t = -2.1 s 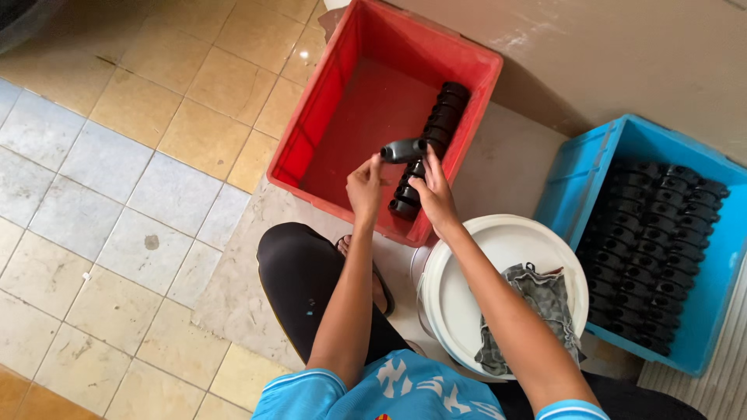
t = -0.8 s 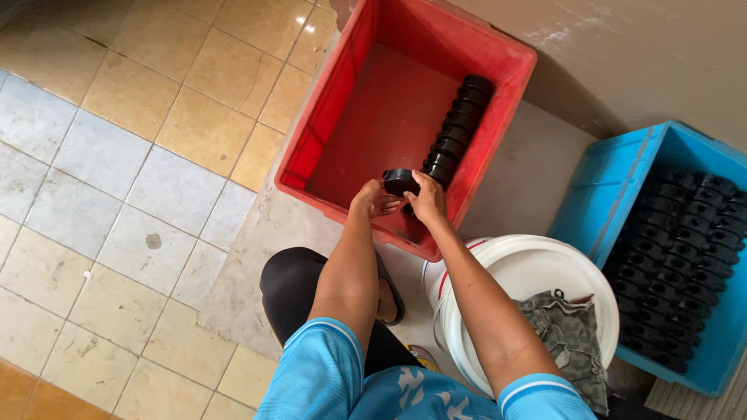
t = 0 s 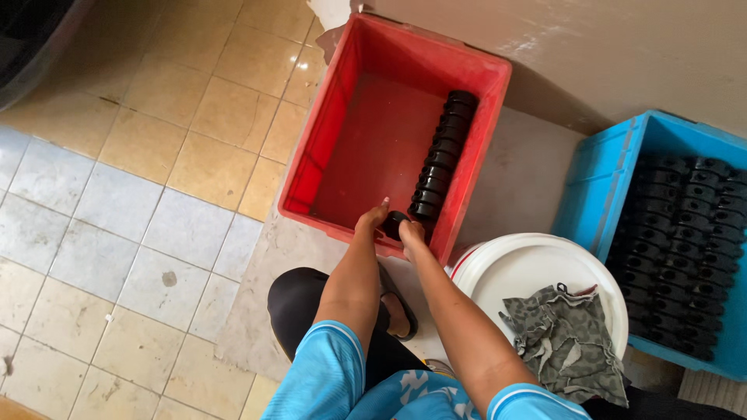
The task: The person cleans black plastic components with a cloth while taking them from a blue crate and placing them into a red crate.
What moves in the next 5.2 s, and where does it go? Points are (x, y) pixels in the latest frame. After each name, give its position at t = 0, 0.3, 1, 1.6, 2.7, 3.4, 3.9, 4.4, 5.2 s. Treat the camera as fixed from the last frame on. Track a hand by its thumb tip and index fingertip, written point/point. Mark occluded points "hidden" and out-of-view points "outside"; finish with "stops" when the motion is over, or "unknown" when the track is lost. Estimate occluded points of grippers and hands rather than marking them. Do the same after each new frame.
round black plastic component: (394, 224) (391, 213) (382, 198) (389, 199) (394, 212) (409, 242) stops
left hand: (393, 195)/(384, 216) (399, 194)/(378, 211) (379, 179)/(371, 206) (387, 181)/(378, 208) (400, 196)/(369, 207) (416, 238)/(390, 237) (395, 245)/(384, 238) (408, 243)/(393, 239) (409, 251)/(393, 246)
right hand: (403, 224)/(406, 223) (397, 219)/(399, 207) (403, 242)/(402, 231) (402, 230)/(404, 231) (413, 234)/(414, 235) (422, 208)/(432, 210) (420, 194)/(415, 183) (414, 202)/(410, 196) (424, 189)/(419, 180)

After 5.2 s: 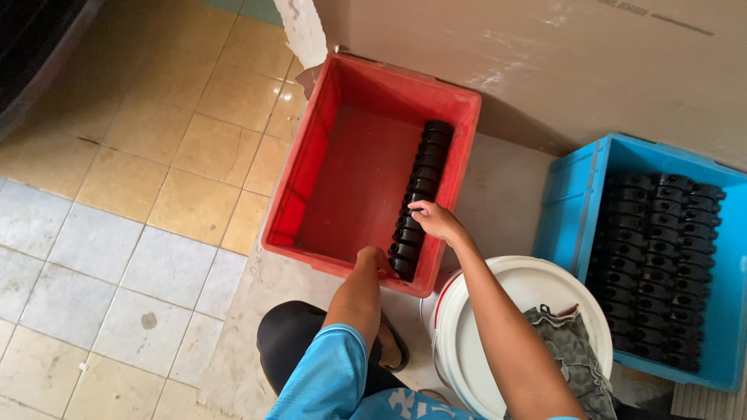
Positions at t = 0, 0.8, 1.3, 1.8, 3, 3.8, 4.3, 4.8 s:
round black plastic component: (634, 182) (634, 182) (634, 182) (634, 182) (634, 182) (668, 173) (682, 195) (512, 300)
left hand: (401, 276)/(385, 271) (405, 278)/(386, 275) (394, 279)/(381, 266) (392, 220)/(374, 206) (657, 204)/(622, 181) (715, 202)/(712, 165) (695, 252)/outside (512, 335)/(531, 295)
right hand: (413, 214)/(407, 206) (422, 215)/(415, 206) (424, 221)/(417, 210) (560, 212)/(551, 190) (677, 204)/(676, 195) (700, 197)/(708, 188) (716, 248)/outside (563, 351)/(575, 303)

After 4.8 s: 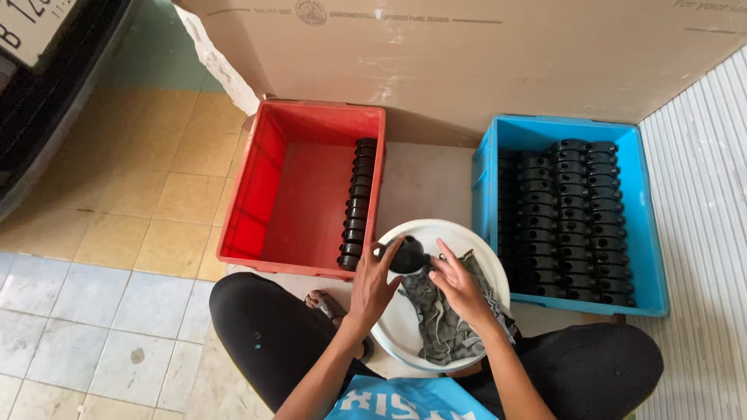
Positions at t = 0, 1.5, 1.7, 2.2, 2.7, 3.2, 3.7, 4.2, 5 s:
round black plastic component: (405, 254) (415, 265) (416, 265) (414, 268) (413, 267) (416, 269) stops
gray patterned cloth: (451, 317) (461, 303) (459, 300) (454, 298) (456, 300) (458, 307) (454, 301) (459, 296) (460, 302)
left hand: (399, 279)/(400, 239) (418, 291)/(409, 245) (415, 289)/(405, 248) (416, 289)/(409, 251) (411, 291)/(408, 252) (407, 288)/(409, 253) (407, 289)/(407, 253) (414, 288)/(406, 253) (420, 291)/(408, 248)
right hand: (426, 275)/(436, 238) (434, 283)/(425, 269) (425, 286)/(421, 262) (416, 287)/(408, 259) (409, 301)/(400, 275) (415, 315)/(404, 286) (402, 302)/(398, 271) (415, 293)/(415, 257) (430, 307)/(430, 269)

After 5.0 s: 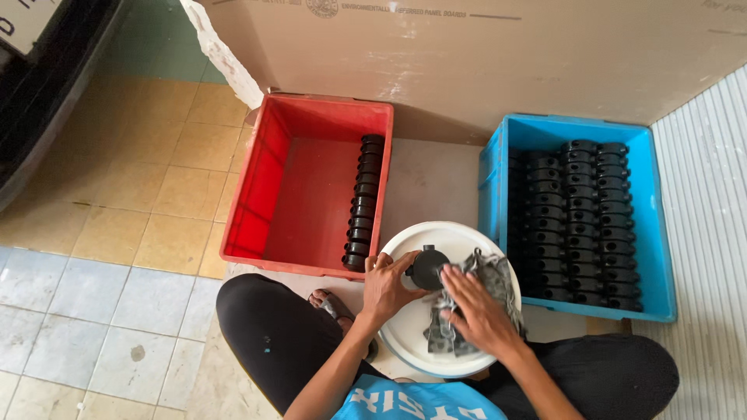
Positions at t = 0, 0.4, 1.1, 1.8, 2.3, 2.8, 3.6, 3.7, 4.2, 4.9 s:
round black plastic component: (428, 268) (429, 268) (428, 265) (426, 264) (427, 266) (427, 263) (409, 259) (410, 261) (438, 266) (429, 263)
gray patterned cloth: (472, 304) (472, 301) (470, 311) (468, 306) (470, 309) (472, 309) (471, 309) (473, 308) (476, 309) (456, 292)
left hand: (430, 293)/(419, 249) (429, 293)/(418, 250) (425, 283)/(416, 250) (424, 288)/(413, 250) (423, 289)/(414, 251) (420, 289)/(412, 251) (416, 286)/(398, 246) (410, 289)/(408, 246) (433, 290)/(440, 243) (426, 288)/(423, 249)
right hand: (442, 310)/(442, 271) (440, 309)/(440, 269) (424, 326)/(431, 283) (427, 302)/(430, 261) (417, 322)/(420, 281) (419, 313)/(420, 273) (457, 293)/(455, 274) (463, 290)/(465, 267) (477, 284)/(476, 269) (425, 280)/(427, 248)

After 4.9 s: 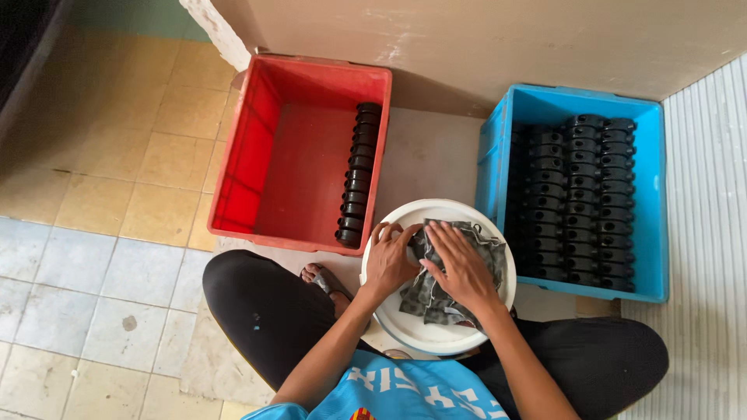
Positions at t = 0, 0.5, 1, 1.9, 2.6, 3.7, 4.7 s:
gray patterned cloth: (452, 274) (451, 281) (451, 282) (448, 286) (451, 294) (455, 290) (455, 296)
left hand: (420, 268)/(419, 228) (412, 261)/(419, 227) (409, 259)/(417, 228) (404, 257)/(419, 225) (418, 265)/(424, 224) (424, 268)/(418, 226) (430, 265)/(421, 221)
right hand: (420, 261)/(423, 228) (423, 267)/(415, 247) (425, 258)/(417, 237) (421, 269)/(414, 241) (427, 295)/(420, 267) (442, 273)/(438, 245) (436, 293)/(440, 254)

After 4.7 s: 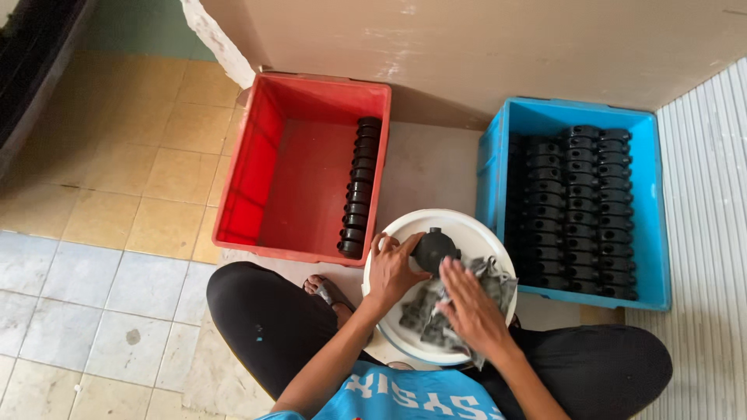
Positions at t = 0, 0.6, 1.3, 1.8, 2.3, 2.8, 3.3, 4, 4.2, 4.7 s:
round black plastic component: (434, 251) (434, 252) (431, 251) (371, 211) (318, 156) (314, 144) (317, 129) (338, 128) stops
left hand: (432, 276)/(422, 232) (433, 277)/(422, 233) (430, 273)/(420, 233) (379, 240)/(357, 194) (309, 159)/(309, 157) (315, 143)/(309, 147) (330, 126)/(306, 129) (345, 131)/(324, 128) (345, 129)/(332, 126) (342, 121)/(333, 128)
right hand: (437, 303)/(441, 264) (447, 302)/(447, 262) (452, 286)/(454, 249) (409, 210)/(393, 190) (334, 144)/(328, 140) (341, 155)/(349, 141) (352, 151)/(356, 141) (352, 136)/(351, 129) stops

